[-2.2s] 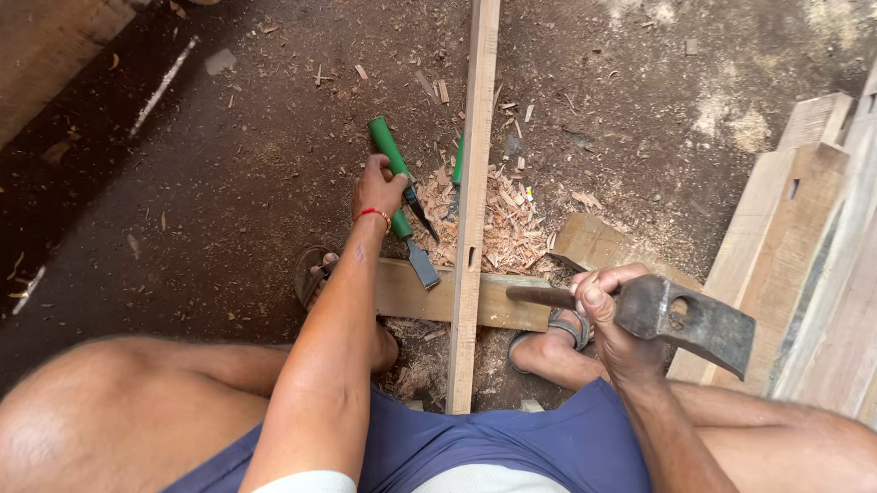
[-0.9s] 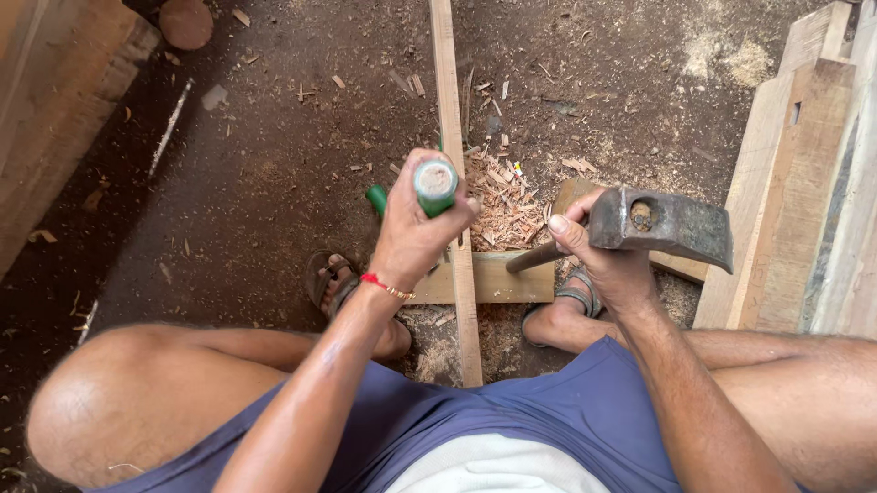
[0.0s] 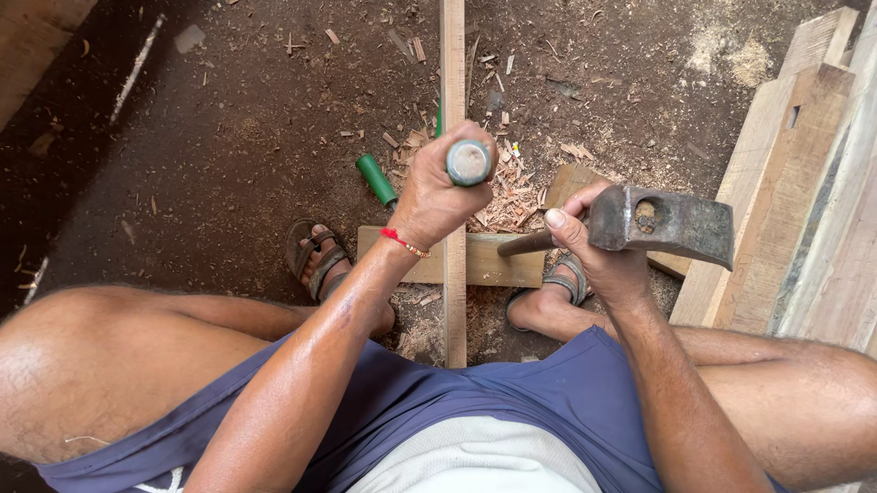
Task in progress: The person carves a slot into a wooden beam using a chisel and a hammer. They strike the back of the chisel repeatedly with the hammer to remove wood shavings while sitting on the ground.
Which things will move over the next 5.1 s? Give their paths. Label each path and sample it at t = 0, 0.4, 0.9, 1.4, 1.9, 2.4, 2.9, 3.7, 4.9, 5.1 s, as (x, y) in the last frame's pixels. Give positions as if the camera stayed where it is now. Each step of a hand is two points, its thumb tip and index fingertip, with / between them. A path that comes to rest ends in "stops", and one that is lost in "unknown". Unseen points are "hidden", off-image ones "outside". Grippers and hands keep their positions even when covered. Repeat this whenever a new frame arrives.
narrow chisel with green handle and metal end ring: (467, 166) (472, 171) (473, 171) (492, 192) (476, 207) (475, 209) (488, 218) (484, 223) (486, 215) (475, 244)
adze-shaped iron hammer with wooden handle: (617, 223) (614, 222) (617, 225) (613, 242) (585, 202) (580, 219) (614, 241) (697, 209) (610, 212) (605, 214)
left hand: (488, 189)/(488, 169) (490, 199)/(489, 179) (493, 198)/(491, 178) (504, 219)/(512, 194) (498, 226)/(514, 193) (504, 231)/(513, 200) (514, 252)/(513, 222) (506, 251)/(493, 227) (524, 221)/(501, 214) (511, 249)/(489, 240)
right hand: (552, 217)/(568, 218) (551, 216)/(566, 219) (550, 215)/(566, 219) (540, 229)/(547, 224) (551, 209)/(559, 200) (562, 230)/(557, 208) (555, 226)/(569, 222) (640, 188)/(651, 204) (551, 203)/(563, 201) (549, 201)/(562, 201)

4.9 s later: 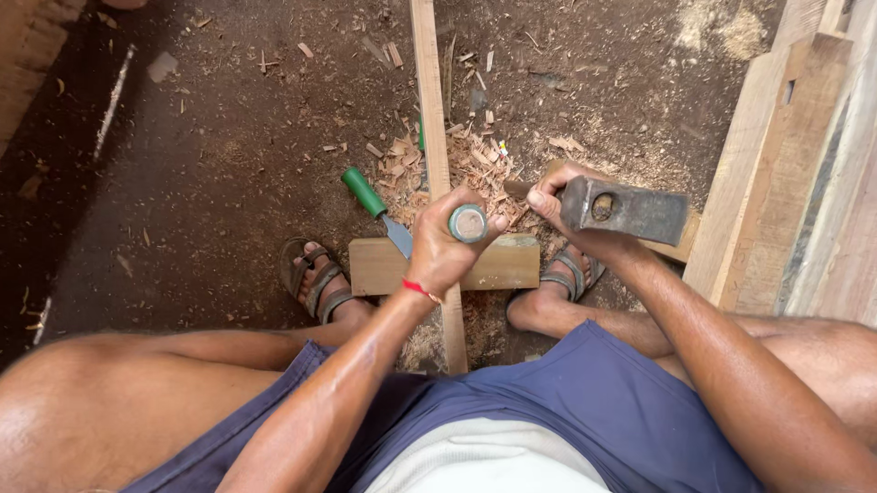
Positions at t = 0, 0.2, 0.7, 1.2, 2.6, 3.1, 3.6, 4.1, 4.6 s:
narrow chisel with green handle and metal end ring: (467, 225) (459, 256) (457, 272) (408, 225) (444, 201) (485, 205) (476, 213) (481, 219) (475, 223)
adze-shaped iron hammer with wooden handle: (592, 205) (588, 207) (589, 200) (594, 201) (604, 201) (603, 209) (598, 211) (629, 217) (600, 230)
left hand: (506, 225)/(482, 222) (496, 256)/(473, 250) (486, 285)/(482, 264) (465, 227)/(435, 218) (488, 220)/(469, 205) (512, 227)/(507, 206) (508, 237)/(500, 213) (506, 240)/(496, 219) (502, 246)/(513, 209)
right hand: (532, 203)/(544, 200) (530, 201)/(543, 199) (536, 193)/(546, 194) (534, 196)/(542, 193) (546, 198)/(556, 197) (539, 205)/(547, 202) (531, 203)/(547, 210) (561, 210)/(571, 193) (560, 234)/(564, 217)

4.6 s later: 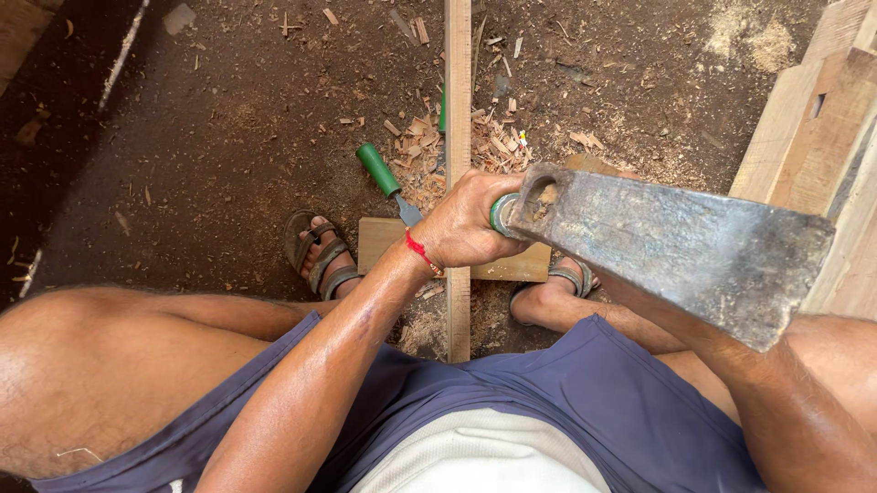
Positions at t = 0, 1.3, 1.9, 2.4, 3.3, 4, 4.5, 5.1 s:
narrow chisel with green handle and metal end ring: (503, 215) (489, 226) (492, 217) (482, 219) hidden (491, 215) (492, 140) (553, 221)
adze-shaped iron hammer with wooden handle: (637, 240) (604, 236) (609, 247) (595, 230) (577, 221) (651, 207) (658, 196) (685, 202)
left hand: (528, 242)/(546, 206) (525, 249)/(534, 216) (529, 243)/(533, 209) (523, 243)/(529, 215) (520, 262)/(523, 224) (533, 241)/(504, 229) (553, 156)/(530, 128) (566, 252)/(577, 215)
right hand: (592, 238)/(601, 221) (583, 235)/(572, 216) (569, 256)/(575, 224) (560, 223)/(558, 187) (568, 243)/(571, 231) (588, 196)/(599, 200) (586, 190)/(599, 190) (604, 193)/(616, 197)

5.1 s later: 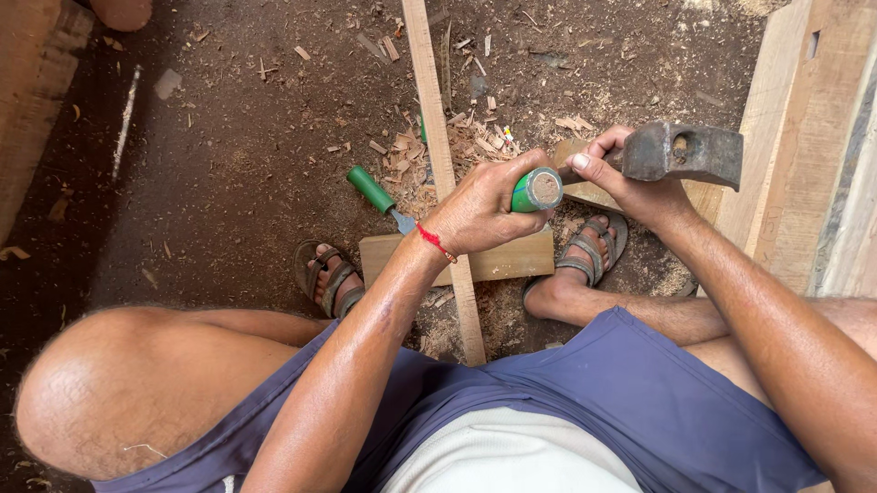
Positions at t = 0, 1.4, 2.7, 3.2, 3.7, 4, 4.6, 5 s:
narrow chisel with green handle and metal end ring: (528, 193) (521, 209) (466, 217) (470, 157) (495, 156) (394, 171) (391, 205) (393, 203)
adze-shaped iron hammer with wooden handle: (652, 155) (705, 143) (600, 228) (611, 185) (613, 151) stops
left hand: (546, 219)/(549, 184) (530, 235)/(542, 197) (499, 242)/(503, 211) (493, 171)/(485, 153) (547, 162)/(513, 156) (426, 141)/(402, 141) (399, 192)/(374, 191) (397, 191)/(372, 189)
right hand: (576, 164)/(589, 165) (610, 155)/(620, 163) (555, 223)/(550, 208) (529, 188)/(542, 190) (545, 172)/(552, 151) (547, 162)/(556, 157) stops

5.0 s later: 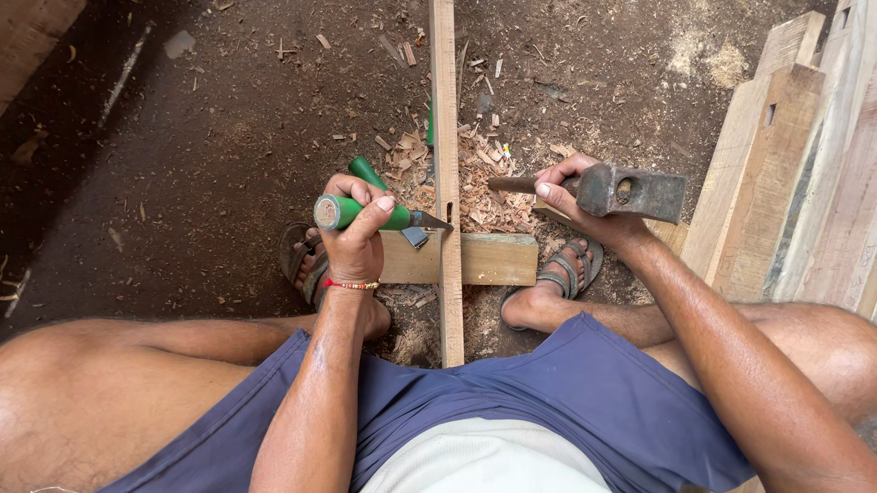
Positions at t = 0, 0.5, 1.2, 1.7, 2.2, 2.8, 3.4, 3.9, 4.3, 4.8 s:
narrow chisel with green handle and metal end ring: (381, 215) (384, 214) (389, 215) (376, 219) hidden hidden hidden hidden (445, 167) (443, 240)
adze-shaped iron hammer with wooden handle: (603, 190) (599, 193) (593, 200) (491, 211) (510, 230) (522, 230) (570, 287) (574, 288) (554, 226) (583, 214)
left hand: (387, 203)/(362, 198) (400, 204)/(377, 199) (410, 204)/(390, 204) (429, 209)/(412, 179) (437, 204)/(430, 194) (463, 222)/(458, 198) (470, 234)/(446, 203) (479, 239)/(471, 213) (480, 174)/(462, 165) (485, 255)/(458, 251)
right hand: (540, 190)/(549, 187) (537, 195)/(546, 188) (530, 202)/(537, 195) (490, 222)/(473, 210) (483, 234)/(473, 204) (510, 233)/(511, 221) (524, 315)/(523, 274) (530, 261)/(531, 268) (533, 205)/(529, 201) (521, 209)/(535, 206)

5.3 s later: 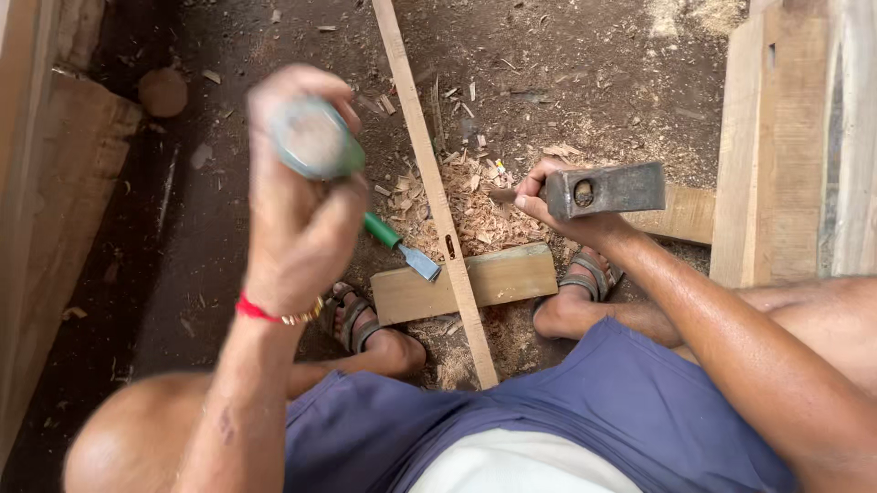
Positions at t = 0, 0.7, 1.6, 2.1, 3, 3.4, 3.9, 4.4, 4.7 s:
narrow chisel with green handle and metal end ring: (326, 145) (473, 297) (465, 293) (466, 290) (463, 285) (466, 280) (464, 275) (459, 282) (468, 254)
adze-shaped iron hammer with wooden handle: (578, 193) (558, 192) (553, 194) (553, 195) (549, 202) (597, 208) (588, 290) (570, 295) (622, 288)
left hand: (357, 185)/(345, 115) (504, 319)/(496, 302) (498, 319)/(486, 297) (498, 314)/(486, 293) (500, 309)/(480, 287) (496, 307)/(486, 282) (498, 298)/(485, 277) (481, 297)/(482, 269) (467, 280)/(480, 258)
right hand: (518, 204)/(530, 200) (503, 199)/(515, 194) (498, 202)/(511, 194) (498, 202)/(512, 196) (496, 205)/(509, 199) (523, 216)/(540, 197) (569, 287)/(557, 262) (527, 286)/(536, 273) (551, 263)/(556, 247)

